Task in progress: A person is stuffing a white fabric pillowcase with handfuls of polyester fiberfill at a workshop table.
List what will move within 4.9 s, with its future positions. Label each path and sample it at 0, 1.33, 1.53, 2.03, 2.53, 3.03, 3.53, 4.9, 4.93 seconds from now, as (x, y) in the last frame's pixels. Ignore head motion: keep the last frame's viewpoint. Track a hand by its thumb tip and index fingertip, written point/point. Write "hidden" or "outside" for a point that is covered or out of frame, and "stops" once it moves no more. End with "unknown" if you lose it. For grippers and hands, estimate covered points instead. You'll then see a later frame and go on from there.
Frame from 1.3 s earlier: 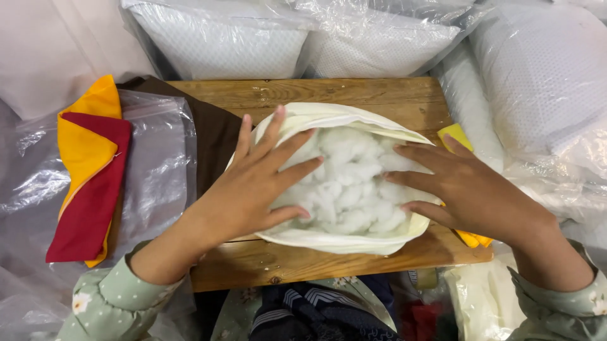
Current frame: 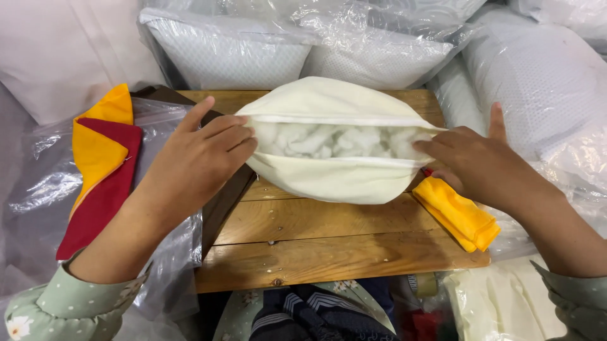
cream-white stuffed pillowcase: (339, 142) (322, 141) (329, 148) (336, 135) (350, 111) (323, 176) (326, 160) (344, 156) (343, 156)
left hand: (229, 154)/(252, 144) (213, 132)/(221, 119) (200, 121)/(208, 114) (189, 83)/(201, 77) (207, 142)/(200, 147) (332, 228)/(338, 194) (355, 156)/(338, 115) (431, 96)/(426, 108) (427, 96)/(423, 108)
right hand: (432, 171)/(418, 145) (426, 132)/(414, 135) (470, 157)/(454, 156) (495, 92)/(487, 82) unknown

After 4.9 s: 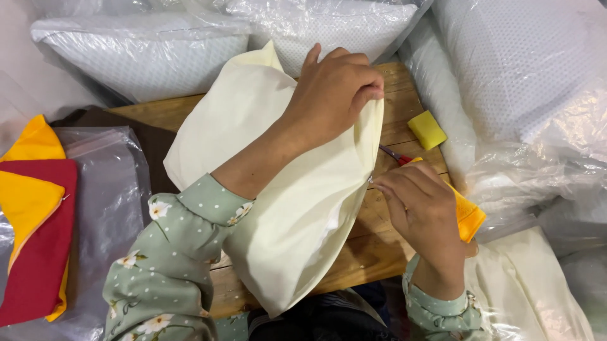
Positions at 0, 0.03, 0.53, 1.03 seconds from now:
cream-white stuffed pillowcase: (277, 180) (276, 180) (273, 184) (256, 175)
left hand: (376, 87)/(374, 102) (372, 88)/(370, 103) (347, 90)/(348, 105) unknown
right hand: (382, 181)/(376, 182) (380, 185)/(374, 186) (362, 228)/(361, 228) (332, 299)/(326, 301)

